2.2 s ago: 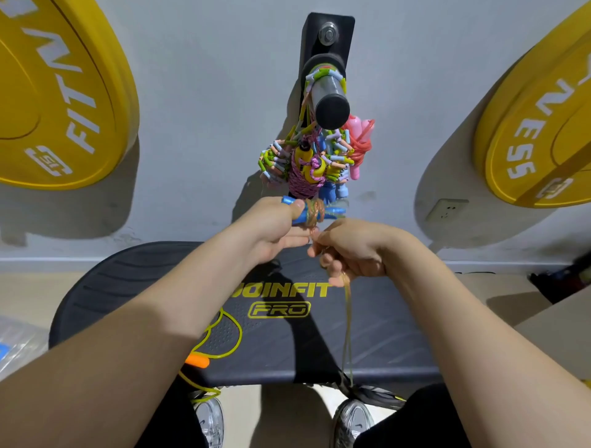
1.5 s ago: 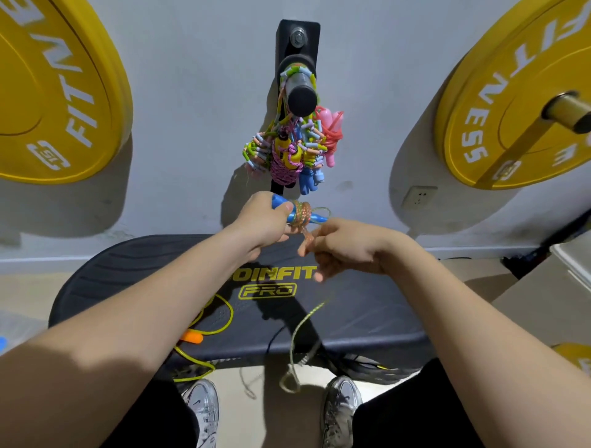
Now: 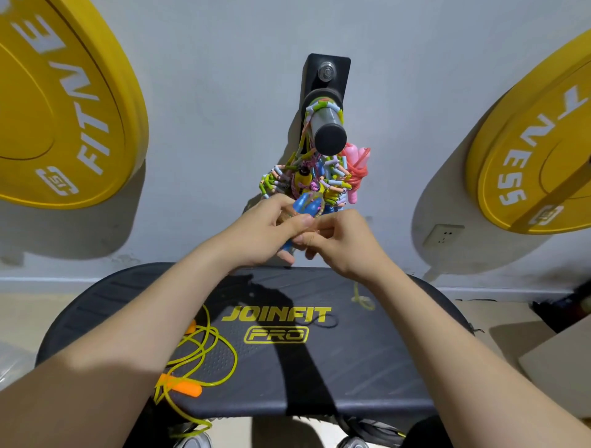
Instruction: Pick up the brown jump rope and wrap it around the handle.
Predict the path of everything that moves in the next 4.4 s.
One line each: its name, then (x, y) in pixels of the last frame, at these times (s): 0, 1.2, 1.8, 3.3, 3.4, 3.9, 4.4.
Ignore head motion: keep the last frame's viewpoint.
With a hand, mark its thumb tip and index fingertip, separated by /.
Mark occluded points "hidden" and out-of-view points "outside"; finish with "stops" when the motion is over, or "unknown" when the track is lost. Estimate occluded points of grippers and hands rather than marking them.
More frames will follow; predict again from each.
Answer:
brown jump rope with blue handles: (301, 218) (288, 250) (310, 206) (307, 228) (304, 227) (300, 230) (299, 230)
left hand: (310, 217)/(305, 215) (288, 271)/(303, 250) (324, 213)/(315, 200) (313, 202)/(324, 216) (309, 200)/(322, 215) (305, 193)/(316, 226) (306, 192)/(317, 229)
right hand: (298, 236)/(301, 243) (293, 249)/(315, 254) (336, 213)/(332, 210) (340, 195)/(319, 211) (340, 200)/(317, 205) (332, 211)/(315, 210) (326, 209)/(309, 227)

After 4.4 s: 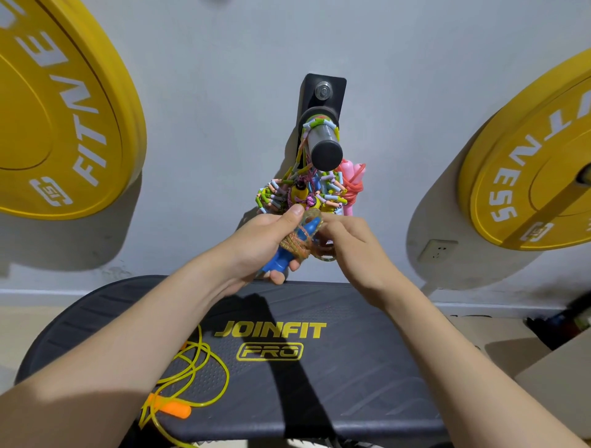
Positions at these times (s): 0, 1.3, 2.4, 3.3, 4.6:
brown jump rope with blue handles: (295, 244) (299, 230) (297, 214) (305, 171) (268, 177)
left hand: (302, 206)/(313, 243) (307, 227)/(308, 232) (307, 211)/(287, 242) (294, 160)/(304, 147) (263, 209)/(288, 151)
right hand: (322, 223)/(305, 242) (310, 233)/(314, 216) (339, 177)/(339, 180) (348, 151)/(343, 145) (329, 135)/(325, 122)

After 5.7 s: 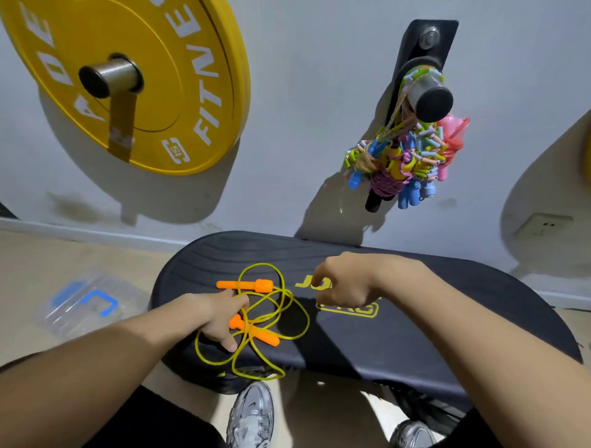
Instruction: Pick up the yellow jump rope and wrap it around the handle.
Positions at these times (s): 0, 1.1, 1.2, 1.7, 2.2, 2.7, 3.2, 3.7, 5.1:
yellow jump rope with orange handles: (251, 319) (278, 301) (282, 297) (305, 301) (324, 298) (342, 288) (333, 282) (325, 269) (332, 262)
left hand: (231, 348)/(241, 307) (257, 312)/(268, 282) (256, 304)/(265, 277) (353, 275)/(349, 269) (323, 279)/(320, 260) (363, 247)/(370, 233) (351, 247)/(368, 231) (338, 226)/(337, 229) (332, 235)/(337, 235)
right hand: (317, 296)/(312, 282) (308, 282)/(314, 277) (320, 259)/(329, 264) (370, 193)/(371, 197) (449, 191)/(434, 177) (384, 275)/(388, 271) (369, 247)/(381, 252) (365, 218)/(367, 230) (431, 164)/(412, 176)

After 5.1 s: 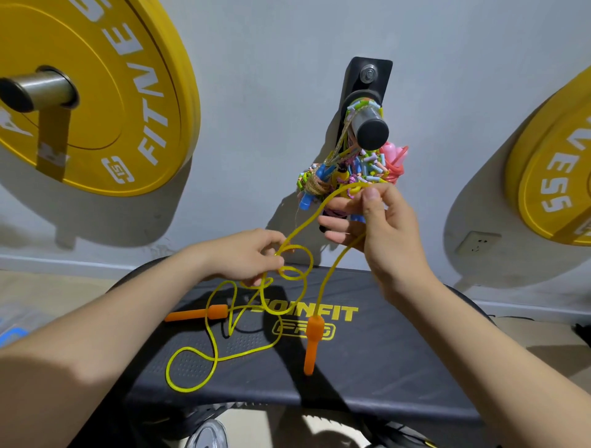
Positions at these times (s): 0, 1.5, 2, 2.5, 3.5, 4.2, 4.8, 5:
yellow jump rope with orange handles: (272, 291) (271, 302) (269, 304) (266, 316) (263, 321) (255, 331) (289, 310) (292, 316)
left hand: (283, 259)/(288, 258) (299, 260)/(304, 248) (252, 246)/(255, 255) (272, 259)/(286, 238) (191, 305)/(183, 289) (216, 317)/(206, 306) (261, 287)/(268, 282) (251, 284)/(269, 275)
right hand: (370, 190)/(354, 201) (325, 290)/(327, 234) (379, 256)/(378, 252) (289, 240)/(292, 259) (282, 252)/(297, 248) (285, 306)/(288, 299) (293, 268)/(290, 255) (312, 260)/(301, 258)

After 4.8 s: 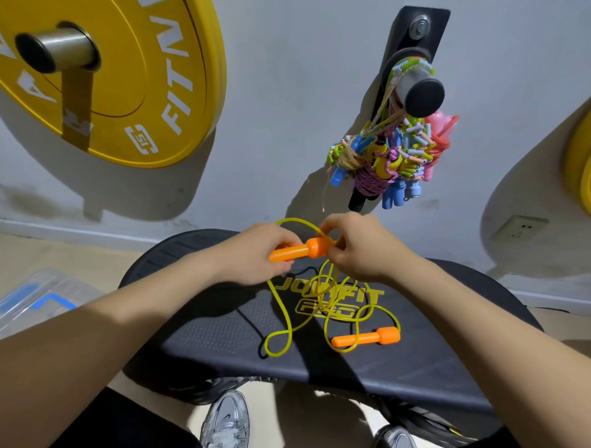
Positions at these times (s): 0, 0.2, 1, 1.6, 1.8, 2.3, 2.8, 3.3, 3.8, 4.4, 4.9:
yellow jump rope with orange handles: (319, 291) (322, 297) (312, 311) (311, 308) (312, 306) (359, 299) (397, 242) (380, 273) (353, 276) (337, 235) (309, 211)
left hand: (290, 265)/(297, 261) (279, 262)/(300, 253) (326, 216)/(294, 242) (324, 213)/(301, 218) (342, 189)/(320, 198) (402, 211)/(380, 212) (308, 118)/(304, 127) (272, 262)/(259, 236) (355, 199)/(346, 218) (340, 159)/(322, 148) (318, 131)/(314, 151)
right hand: (324, 247)/(321, 234) (345, 239)/(333, 237) (370, 329)/(377, 332) (352, 345)/(371, 343) (369, 319)/(364, 315) (390, 227)/(400, 183) (399, 225)/(414, 242) (388, 204)/(386, 213) (353, 220)/(380, 236) (377, 213)/(380, 232) (394, 262)/(397, 273)

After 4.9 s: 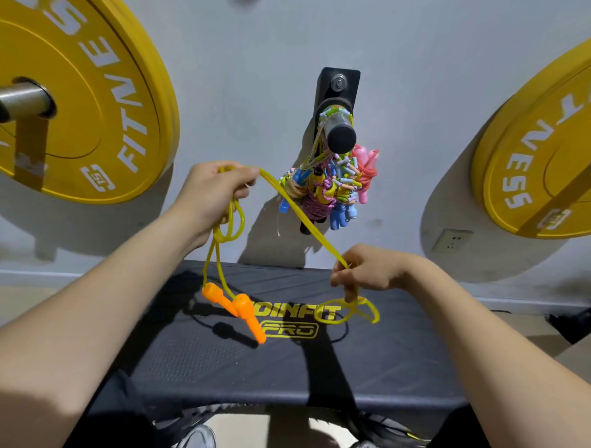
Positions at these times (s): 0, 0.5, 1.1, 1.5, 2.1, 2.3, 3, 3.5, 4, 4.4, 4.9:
yellow jump rope with orange handles: (254, 236) (292, 223) (258, 235) (248, 217) (244, 299) (262, 339) (267, 323) (267, 324) (269, 321) (271, 337) (266, 296)
left hand: (254, 167)/(252, 184) (303, 227)/(286, 156) (277, 207)/(248, 224) (252, 187)/(233, 207) (243, 278)/(211, 266) (255, 226)/(265, 233) (307, 219)/(310, 234) (310, 198)/(308, 211) (284, 220)/(276, 228) (303, 225)/(302, 225) (262, 225)/(258, 239)
right hand: (335, 277)/(339, 286) (306, 241)/(314, 261) (324, 259)/(327, 262) (347, 276)/(337, 260) (342, 216)/(349, 232) (327, 211)/(341, 232) (327, 217)/(333, 210) (314, 212)/(308, 218) (358, 213)/(359, 230) (296, 250)/(311, 261) (388, 242)/(379, 229)

